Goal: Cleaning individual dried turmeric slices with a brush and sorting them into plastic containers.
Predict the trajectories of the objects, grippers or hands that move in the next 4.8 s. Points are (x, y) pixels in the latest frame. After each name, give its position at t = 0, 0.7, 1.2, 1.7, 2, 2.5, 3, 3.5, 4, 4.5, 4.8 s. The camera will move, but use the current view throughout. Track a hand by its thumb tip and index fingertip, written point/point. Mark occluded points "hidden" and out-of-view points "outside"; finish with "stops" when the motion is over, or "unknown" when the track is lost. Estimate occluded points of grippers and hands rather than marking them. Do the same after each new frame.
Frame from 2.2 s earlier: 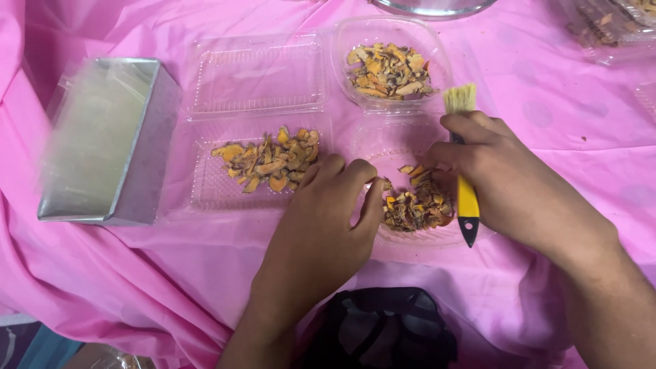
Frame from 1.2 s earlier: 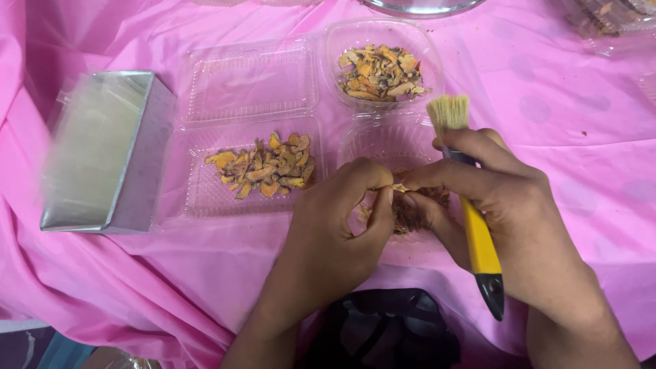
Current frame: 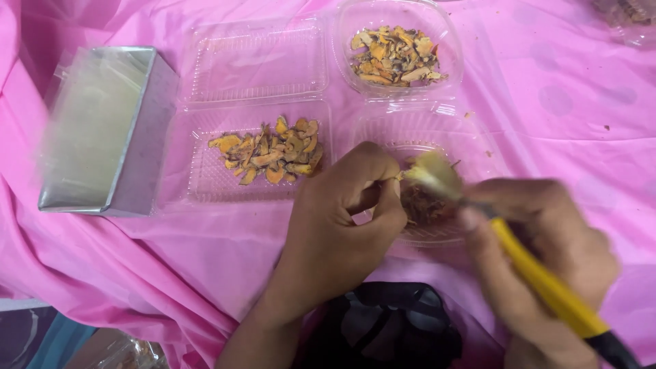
yellow-handled brush: (512, 246) (567, 232) (523, 230) (493, 265) (485, 262) (544, 184) (464, 169) (505, 206) (530, 236) (471, 258) (464, 227)
dried turmeric slice: (401, 175) (406, 183) (438, 198) (408, 178) (407, 172) hidden hidden hidden hidden hidden hidden
dried turmeric slice: hidden hidden hidden hidden hidden hidden hidden (407, 175) (404, 168) (395, 169) (402, 173)
left hand: (390, 192)/(389, 205) (395, 197)/(397, 207) (418, 206)/(426, 207) (398, 190)/(411, 194) (402, 180)/(412, 183) (294, 146)/(280, 124) (371, 172)/(362, 188) (399, 185)/(405, 187) (397, 183)/(404, 181) (388, 180)/(394, 183) (395, 187)/(400, 195)
right hand: (469, 212)/(477, 198) (534, 191)/(511, 171) (469, 202)/(457, 187) (449, 243)/(456, 221) (445, 234)/(448, 209) (496, 148)/(474, 145) (462, 174)/(417, 158) (420, 182)/(419, 165) (477, 209)/(488, 186) (436, 244)/(417, 219) (405, 207)/(418, 176)

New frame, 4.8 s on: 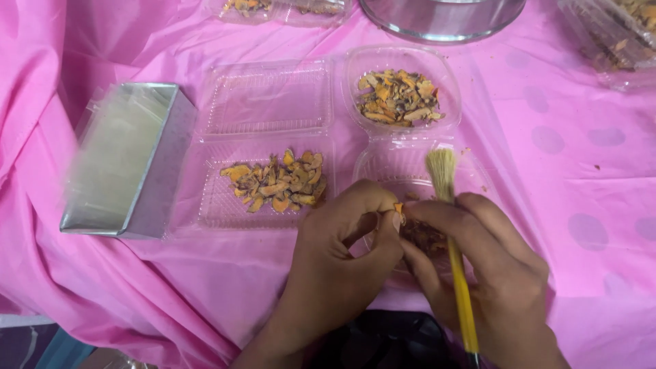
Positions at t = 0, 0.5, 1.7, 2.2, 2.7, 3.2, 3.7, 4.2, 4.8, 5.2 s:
yellow-handled brush: (456, 261) (500, 263) (482, 288) (499, 308) (540, 237) (454, 207) (434, 214) (498, 223) (568, 313) (476, 286)
dried turmeric slice: (399, 208) (428, 228) (402, 215) (395, 206) hidden hidden hidden hidden hidden hidden
dried turmeric slice: hidden hidden hidden hidden hidden hidden hidden (423, 203) (410, 202) (410, 202)
left hand: (393, 221)/(397, 229) (413, 237)/(421, 246) (393, 231)/(386, 244) (389, 219)/(391, 224) (274, 189)/(273, 191) (367, 208)/(366, 226) (365, 208)/(365, 228) (416, 223)/(416, 222) (399, 207)/(405, 220) (386, 211)/(415, 201)
right hand: (402, 240)/(413, 212) (439, 237)/(432, 234) (443, 264)/(437, 238) (456, 282)/(472, 249) (503, 206)/(471, 203) (424, 210)/(405, 194) (392, 220)/(384, 213) (435, 201)/(446, 188) (459, 250)/(456, 215) (437, 278)/(444, 242)

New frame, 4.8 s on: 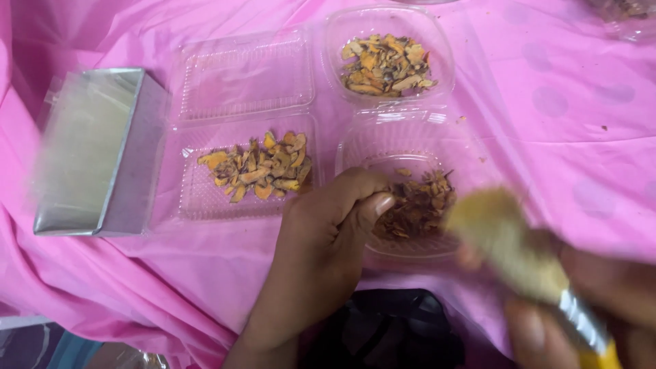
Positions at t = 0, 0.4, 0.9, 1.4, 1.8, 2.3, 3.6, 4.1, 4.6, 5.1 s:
yellow-handled brush: (574, 313) (471, 283) (534, 298) (516, 275) (524, 296) (469, 264) (565, 273) (470, 284) (501, 316) (542, 280)
dried turmeric slice: (396, 191) (396, 191) (397, 192) (400, 197) (395, 199) (408, 215) (401, 200) (381, 184) (384, 202) (403, 200)
left hand: (383, 197)/(391, 211) (369, 203)/(401, 190) (384, 201)/(385, 224) (390, 207)/(397, 210) (388, 206)/(400, 213) (404, 222)/(403, 244) (389, 206)/(386, 218) (368, 187)/(377, 203) (378, 212)/(402, 204) (386, 200)/(404, 204)
right hand: (451, 243)/(446, 204) (427, 273)/(434, 234) (481, 276)/(479, 241) (457, 233)/(460, 221) (478, 273)/(481, 242) (412, 228)/(427, 209) (523, 245)/(543, 216) (437, 253)/(426, 233) (454, 307)/(449, 269) (487, 237)/(483, 224)

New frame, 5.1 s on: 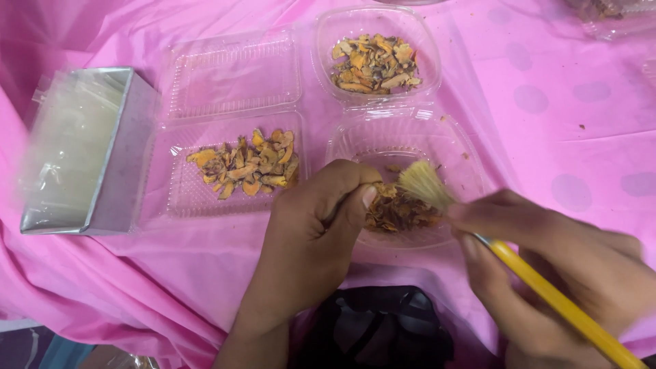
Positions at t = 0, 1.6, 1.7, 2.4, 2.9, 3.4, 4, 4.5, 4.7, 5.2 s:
yellow-handled brush: (512, 261) hidden hidden (436, 196) (492, 192) (494, 195) (512, 261) (511, 250) (476, 264) (551, 227)
dried turmeric slice: hidden hidden hidden hidden (398, 193) (400, 192) (378, 194) (380, 188) (381, 188) (386, 188)
left hand: (368, 190)/(385, 194) (356, 182)/(352, 165) (364, 187)/(359, 190) (358, 184)/(356, 199) (381, 210)/(390, 205) (380, 198)/(393, 205) (365, 200)/(358, 221) stops
right hand: (463, 223)/(459, 210) (622, 333)/(603, 317) (539, 261)/(524, 248) (398, 215)/(382, 208) (423, 195)/(416, 171) (418, 185)/(421, 169) (465, 256)/(461, 218) (458, 224)/(460, 216) (445, 246)/(443, 233) (497, 205)/(515, 186)

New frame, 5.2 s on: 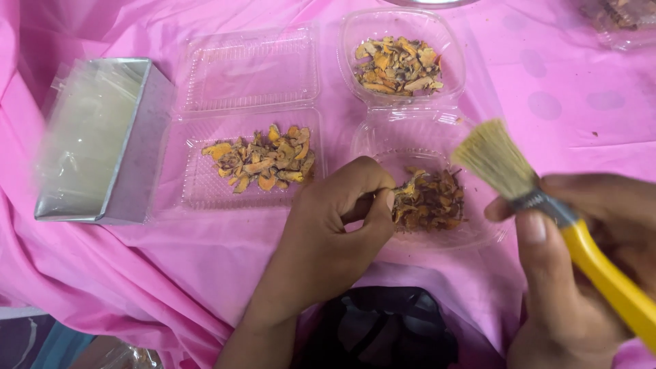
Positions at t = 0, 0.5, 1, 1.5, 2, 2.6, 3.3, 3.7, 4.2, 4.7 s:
yellow-handled brush: (576, 234) (524, 254) (506, 267) (526, 265) (534, 240) (488, 222) (511, 272) (555, 260) (484, 267) (526, 204)
dried turmeric slice: (407, 190) (396, 186) (395, 188) (393, 191) (402, 190) (418, 199) (411, 188) (407, 181) (312, 161) (225, 143)
left hand: (384, 202)/(376, 219) (379, 198)/(369, 216) (376, 201)/(372, 216) (380, 200)/(373, 217) (383, 202)/(374, 219) (396, 203)/(389, 227) (387, 195)/(371, 220) (389, 201)/(407, 191) (372, 187)/(365, 213) (243, 142)/(237, 146)
right hand: (520, 210)/(540, 192) (470, 223)/(474, 201) (458, 235)/(451, 226) (467, 244)/(472, 226) (465, 206)/(468, 192) (439, 206)/(450, 181) (477, 234)/(467, 218) (476, 233)/(467, 218) (461, 245)/(454, 217) (482, 182)/(446, 171)

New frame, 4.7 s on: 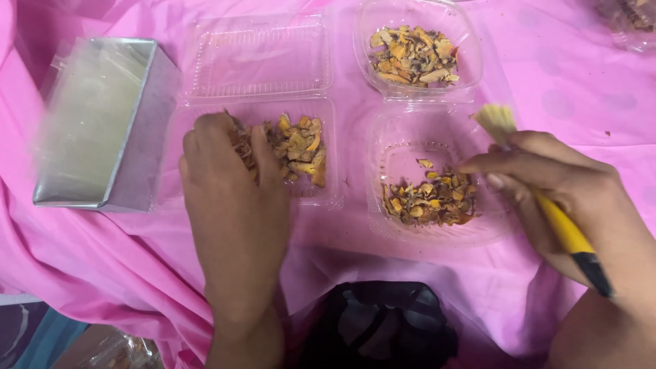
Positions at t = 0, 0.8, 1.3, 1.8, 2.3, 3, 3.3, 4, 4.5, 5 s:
yellow-handled brush: (546, 203) (515, 193) (503, 216) (534, 265) (508, 275) (518, 247) (543, 250) (556, 267) (595, 211) (503, 206)
dried turmeric slice: hidden (440, 185) (427, 203) (408, 193) (423, 198) (448, 208) (463, 222) (432, 208) (355, 156) hidden
left hand: (257, 131)/(250, 135) (402, 188)/(400, 195) (420, 198)/(426, 208) (398, 196)/(391, 211) (403, 197)/(406, 210) (436, 222)/(433, 236) (438, 217)/(445, 224) (410, 225)/(411, 230) (344, 176)/(349, 178) (401, 192)/(393, 203)
right hand: (500, 180)/(464, 167) (443, 197)/(440, 172) (433, 194)/(442, 179) (494, 247)/(493, 212) (481, 255)/(462, 235) (466, 209)/(457, 203) (483, 219)/(470, 212) (510, 249)/(513, 225) (545, 186)/(558, 163) (452, 212)/(435, 196)

